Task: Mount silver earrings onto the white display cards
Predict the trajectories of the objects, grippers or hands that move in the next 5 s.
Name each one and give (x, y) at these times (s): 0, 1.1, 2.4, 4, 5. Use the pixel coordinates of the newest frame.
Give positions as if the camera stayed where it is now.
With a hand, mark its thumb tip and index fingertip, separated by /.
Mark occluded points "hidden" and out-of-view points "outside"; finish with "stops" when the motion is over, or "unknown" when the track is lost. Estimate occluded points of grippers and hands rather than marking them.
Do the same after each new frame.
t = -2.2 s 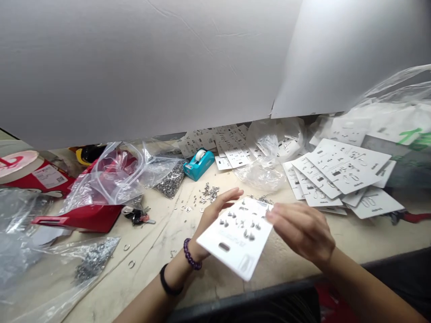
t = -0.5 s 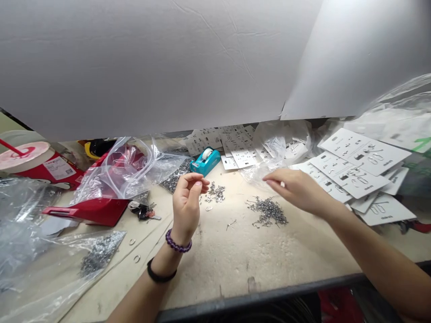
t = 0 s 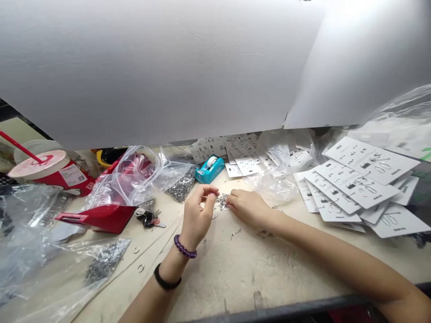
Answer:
white earring display card: (250, 166) (250, 166) (254, 161) hidden (239, 184)
left hand: (213, 193)/(217, 192) (225, 203)/(229, 202) (248, 155)/(249, 154) unknown
right hand: (228, 204)/(228, 206) (271, 183)/(266, 180) (277, 186)/(276, 190) (266, 197)/(264, 204) (255, 192)/(254, 196)

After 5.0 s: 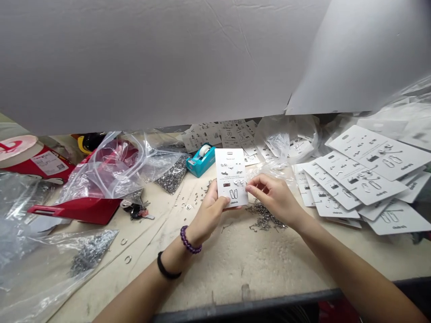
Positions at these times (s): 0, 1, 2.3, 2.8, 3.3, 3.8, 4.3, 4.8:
white earring display card: (231, 178) (227, 175) (227, 181) (223, 179) (225, 181) (220, 183) (216, 182) (156, 159)
left hand: (231, 196)/(231, 177) (228, 195)/(226, 177) (240, 197)/(231, 183) (236, 194)/(232, 186) (236, 198)/(231, 193) (222, 199)/(223, 194) (216, 198)/(218, 191) (159, 176)/(166, 172)
right hand: (248, 186)/(247, 190) (243, 195)/(240, 193) (242, 197)/(243, 207) (268, 173)/(267, 181) (264, 173)/(262, 176) (276, 169)/(281, 181) (278, 170)/(274, 173) (227, 184)/(224, 188)

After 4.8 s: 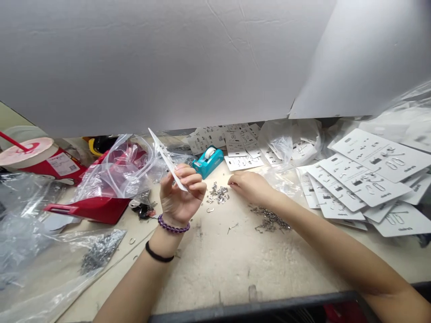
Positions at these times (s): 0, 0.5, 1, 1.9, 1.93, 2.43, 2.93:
white earring display card: (168, 160) (181, 163) (181, 164) (214, 180) (215, 181) (219, 184) (226, 186)
left hand: (172, 175)/(177, 172) (185, 178)/(187, 173) (186, 179)/(189, 174) (220, 196)/(222, 191) (220, 196)/(222, 191) (225, 198)/(226, 196) (232, 201)/(233, 198)
right hand: (233, 185)/(230, 189) (232, 184)/(230, 187) (234, 186)/(232, 188) (229, 195)/(225, 197) (229, 195)/(225, 197) (229, 201)/(224, 200) (233, 203)/(232, 205)

